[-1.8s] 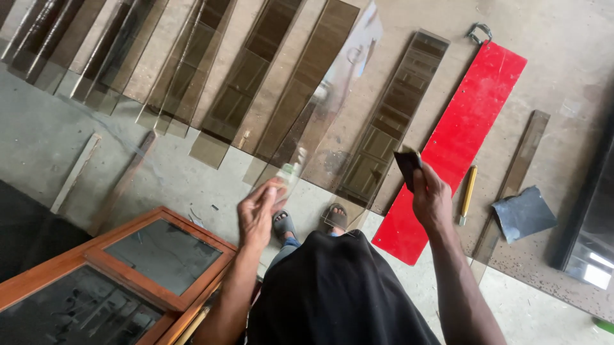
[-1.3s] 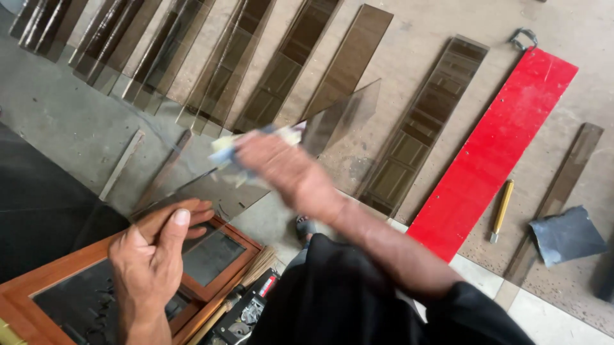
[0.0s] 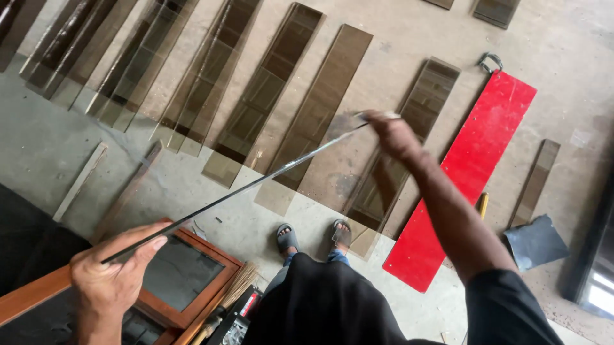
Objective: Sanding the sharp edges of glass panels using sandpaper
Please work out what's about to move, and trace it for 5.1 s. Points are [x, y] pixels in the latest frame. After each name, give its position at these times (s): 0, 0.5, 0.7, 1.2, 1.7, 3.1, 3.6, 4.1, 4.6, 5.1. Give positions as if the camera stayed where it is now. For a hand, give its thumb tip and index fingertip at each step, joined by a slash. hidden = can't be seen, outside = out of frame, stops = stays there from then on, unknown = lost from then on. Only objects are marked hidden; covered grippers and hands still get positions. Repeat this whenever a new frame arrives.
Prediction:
folded dark sandpaper: [376, 117] [245, 178] [269, 165] [93, 223] [170, 162] [408, 189] [388, 167] [236, 172] [305, 140] [120, 221]
tinted glass strip: [251, 185] [259, 179] [239, 186] [192, 193] [202, 178] hidden [270, 95] [219, 206] [208, 208] [205, 207]
left hand: [162, 242]/[156, 229] [169, 228]/[157, 217] [159, 219]/[159, 219] [143, 209]/[144, 213] [141, 207]/[148, 206] unknown
right hand: [364, 123]/[353, 115] [282, 195]/[236, 172] [251, 180]/[242, 166] [112, 228]/[101, 220] [163, 187]/[143, 170] [413, 198]/[408, 191] [395, 175]/[389, 168] [260, 186]/[237, 173] [305, 159]/[289, 139] [139, 239]/[114, 220]

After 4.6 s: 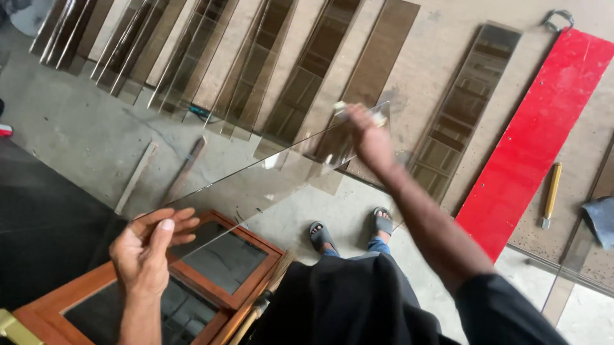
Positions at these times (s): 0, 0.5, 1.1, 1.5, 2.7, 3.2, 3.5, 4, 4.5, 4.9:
folded dark sandpaper: [359, 113] [195, 191] [243, 175] [195, 194] [407, 120] [297, 169] [263, 193] [477, 224] [509, 252] [503, 230]
tinted glass strip: [273, 177] [277, 176] [273, 172] [281, 173] [278, 184] [281, 183] [280, 189] [301, 167] [434, 105] [454, 125]
left hand: [169, 221]/[174, 212] [186, 219]/[191, 214] [175, 213]/[183, 209] [183, 217]/[185, 214] [170, 228]/[173, 222] [174, 229]/[176, 223] [180, 242]/[182, 231] [213, 218]/[221, 204] [378, 165]/[376, 147] [397, 209]/[402, 231]
right hand: [359, 133]/[343, 113] [211, 209]/[190, 191] [239, 184]/[229, 175] [178, 211]/[171, 202] [400, 127]/[386, 118] [317, 177]/[292, 166] [285, 211]/[263, 197] [489, 223]/[481, 239] [523, 254]/[511, 254] [517, 229]/[504, 233]

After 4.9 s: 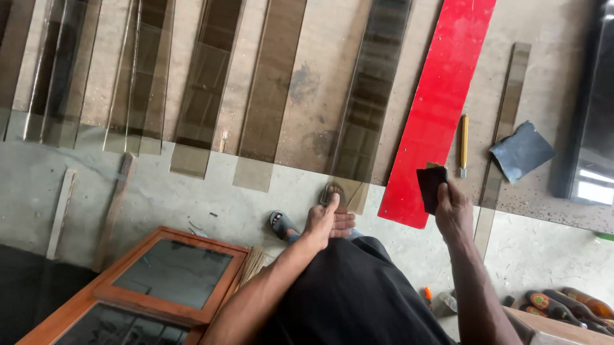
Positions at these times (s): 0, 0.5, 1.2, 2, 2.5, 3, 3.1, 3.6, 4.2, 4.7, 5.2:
folded dark sandpaper: [432, 187] [399, 172] [70, 157] [102, 107] [265, 16] [282, 11] [288, 15] [297, 35] [174, 86] outside [222, 79]
tinted glass strip: [272, 86] [269, 83] [164, 131] [127, 116] [121, 97] [141, 85] [143, 93] [142, 103] [126, 111] [131, 123] [127, 125]
left hand: [334, 191]/[346, 210] [256, 175]/[259, 177] [111, 198]/[116, 192] [63, 180]/[73, 169] [31, 164]/[40, 146] [25, 163]/[38, 152] [29, 168]/[47, 161] [33, 169]/[42, 154] [48, 169]/[52, 160] [69, 179]/[75, 177] [52, 180]/[58, 169]
right hand: [442, 184]/[433, 190] [408, 169]/[401, 175] [87, 179]/[49, 166] [121, 128]/[93, 116] [259, 29]/[253, 15] [278, 29]/[271, 17] [284, 20]/[276, 12] [290, 39]/[279, 32] [164, 109]/[154, 98] [17, 188]/outside [222, 86]/[207, 77]

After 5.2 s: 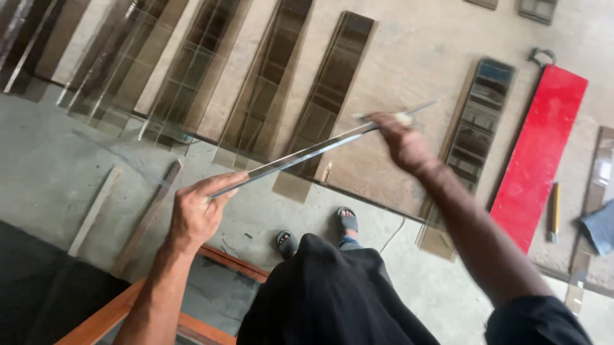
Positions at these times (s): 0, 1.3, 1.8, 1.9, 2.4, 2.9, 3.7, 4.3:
folded dark sandpaper: [382, 119] [444, 180] [331, 124] [340, 127] [405, 113] [250, 176] [256, 176] [204, 224]
tinted glass strip: [321, 149] hidden [316, 150] [312, 155] [297, 175] [301, 183] [292, 184] [303, 191]
right hand: [382, 125]/[367, 115] [450, 175]/[448, 167] [329, 147]/[325, 117] [344, 143]/[337, 125] [399, 125]/[386, 109] [270, 185]/[256, 166] [258, 192]/[246, 180] [201, 232]/[191, 222]

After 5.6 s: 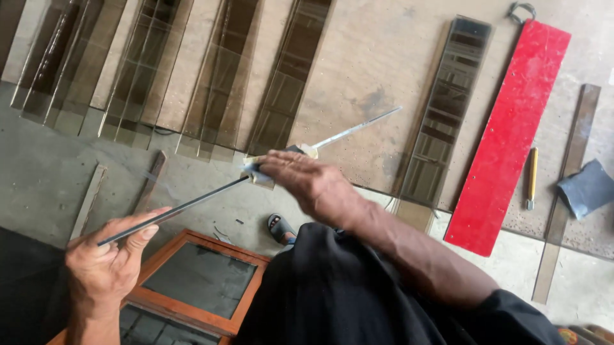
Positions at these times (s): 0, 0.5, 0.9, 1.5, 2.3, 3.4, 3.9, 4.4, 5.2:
folded dark sandpaper: [276, 163] [242, 177] [463, 209] [475, 267] [465, 240] [350, 173] [194, 89] [348, 1] [203, 96]
tinted glass strip: [264, 171] [258, 171] [272, 180] [417, 112] [441, 122] stops
tinted glass strip: [290, 81] [290, 81] [290, 81] [290, 81] [290, 81] [242, 106] [253, 78] [256, 56] [250, 88]
left hand: [152, 221]/[153, 212] [151, 223]/[152, 211] [181, 246]/[190, 219] [383, 179]/[377, 163] [257, 176]/[264, 189] [206, 175]/[211, 169] [156, 125]/[168, 119] [144, 112]/[152, 111] [174, 143]/[178, 141]
right hand: [298, 170]/[278, 156] [267, 184]/[242, 172] [467, 218]/[464, 223] [480, 272]/[473, 266] [481, 237]/[473, 246] [359, 162]/[355, 164] [213, 108]/[188, 81] [336, 1]/[321, 4] [217, 116]/[199, 96]

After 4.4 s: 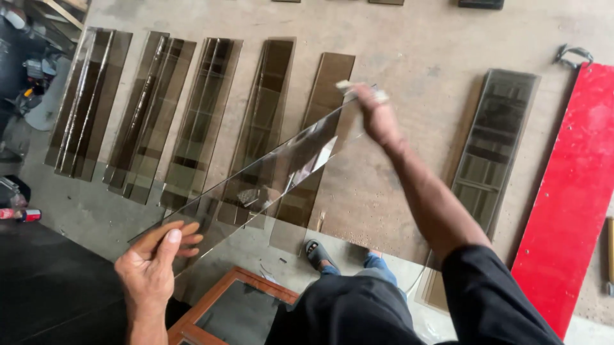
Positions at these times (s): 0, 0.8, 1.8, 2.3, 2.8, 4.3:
folded dark sandpaper: [361, 92] [229, 198] [208, 240] [248, 202] [318, 169] [188, 259]
tinted glass strip: [264, 182] [258, 201] [255, 215] [249, 214] stops
left hand: [176, 234]/[184, 227] [205, 242]/[209, 238] [216, 253]/[217, 246] [209, 252]/[212, 244] [199, 257]/[201, 251] [203, 259]/[203, 250]
right hand: [347, 97]/[336, 94] [241, 214]/[226, 198] [218, 250]/[200, 239] [248, 219]/[230, 210] [328, 176]/[311, 168] [211, 265]/[178, 257]

